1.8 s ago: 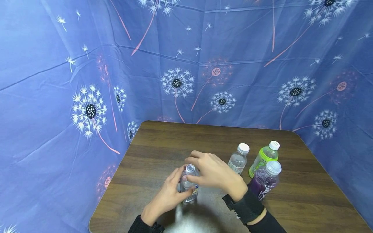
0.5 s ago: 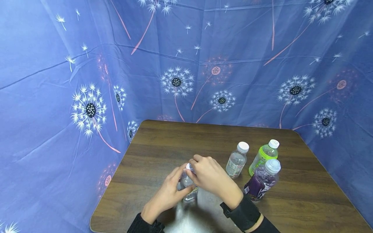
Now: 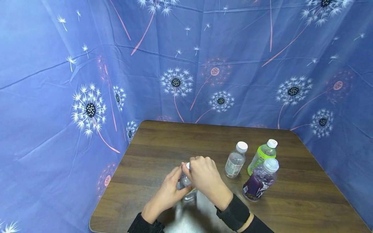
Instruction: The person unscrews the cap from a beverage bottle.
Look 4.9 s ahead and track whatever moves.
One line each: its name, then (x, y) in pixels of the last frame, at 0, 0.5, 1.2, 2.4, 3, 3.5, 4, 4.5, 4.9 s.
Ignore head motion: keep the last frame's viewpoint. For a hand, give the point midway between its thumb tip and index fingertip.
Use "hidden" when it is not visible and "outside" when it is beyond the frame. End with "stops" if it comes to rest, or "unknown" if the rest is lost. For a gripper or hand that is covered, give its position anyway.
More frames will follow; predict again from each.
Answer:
small clear water bottle: (188, 184) (189, 184) (189, 184) (188, 185) (190, 184) (190, 183) (191, 182) (196, 175) (203, 163)
small white bottle cap: (189, 166) (190, 167) (190, 167) (191, 166) (191, 166) (191, 166) (192, 165) (196, 156) (204, 147)
left hand: (193, 179) (193, 177) (194, 176) (193, 177) (193, 175) (193, 176) (195, 175) (200, 166) (207, 155)
right hand: (190, 169) (187, 170) (187, 171) (187, 170) (189, 170) (189, 169) (189, 167) (203, 166) (210, 172)

